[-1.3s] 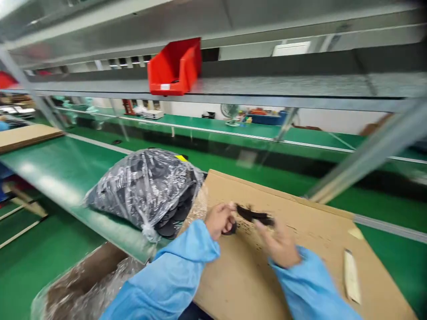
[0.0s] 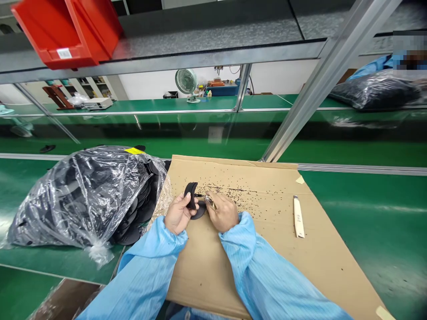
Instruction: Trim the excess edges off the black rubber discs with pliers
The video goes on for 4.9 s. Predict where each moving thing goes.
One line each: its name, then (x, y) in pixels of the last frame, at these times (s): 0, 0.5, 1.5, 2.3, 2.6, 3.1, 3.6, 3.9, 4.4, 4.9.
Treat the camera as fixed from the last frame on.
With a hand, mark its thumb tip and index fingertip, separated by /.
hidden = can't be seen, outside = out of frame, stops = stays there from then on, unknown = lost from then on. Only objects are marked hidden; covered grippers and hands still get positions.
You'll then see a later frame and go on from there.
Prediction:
small metal cutting pliers: (210, 202) (210, 201) (211, 200) (205, 205) (198, 210) (198, 212) (198, 211) (210, 199) (195, 212) (222, 203)
flat black rubber disc: (198, 210) (198, 210) (198, 210) (198, 210) (198, 210) (198, 210) (198, 210) (198, 210) (197, 218) (207, 201)
curved black rubber piece: (191, 193) (190, 192) (190, 191) (187, 199) (185, 205) (187, 207) (189, 207) (188, 196) (183, 185) (191, 194)
left hand: (193, 193)/(190, 196) (193, 194)/(190, 194) (192, 192)/(189, 192) (187, 194)/(186, 189) (190, 197)/(190, 193) (192, 196)/(193, 194) (194, 195)/(193, 194) (188, 189)/(185, 189) (185, 190)/(181, 188) (197, 197)/(194, 193)
right hand: (208, 200)/(204, 194) (209, 200)/(205, 196) (209, 199)/(205, 198) (205, 205)/(200, 197) (203, 214)/(196, 205) (205, 216)/(198, 208) (205, 214)/(200, 211) (209, 203)/(205, 197) (199, 210)/(193, 208) (214, 198)/(211, 195)

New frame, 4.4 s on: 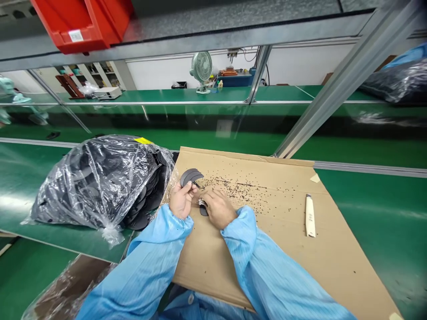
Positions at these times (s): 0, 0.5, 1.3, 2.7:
small metal cutting pliers: (202, 204) (231, 196) (228, 192) (221, 201)
flat black rubber disc: (204, 210) (218, 193) (207, 191) (208, 192)
curved black rubber piece: (191, 177) (199, 186) (203, 200) hidden
left hand: (193, 182)/(189, 180) (205, 189)/(202, 185) (210, 193)/(208, 185) (206, 192)/(209, 192)
right hand: (207, 203)/(200, 200) (223, 191)/(221, 188) (219, 189)/(219, 186) (213, 198)/(208, 196)

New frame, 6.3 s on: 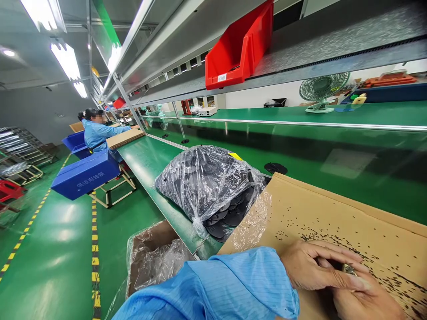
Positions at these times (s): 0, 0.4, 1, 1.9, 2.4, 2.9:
small metal cutting pliers: (349, 270) (347, 271) (347, 279) (338, 267) (336, 262) (338, 263)
left hand: (378, 289)/(378, 272) (375, 288)/(374, 275) (355, 283)/(351, 271) (367, 290)/(353, 257) (386, 297)/(367, 260) (383, 296)/(365, 259)

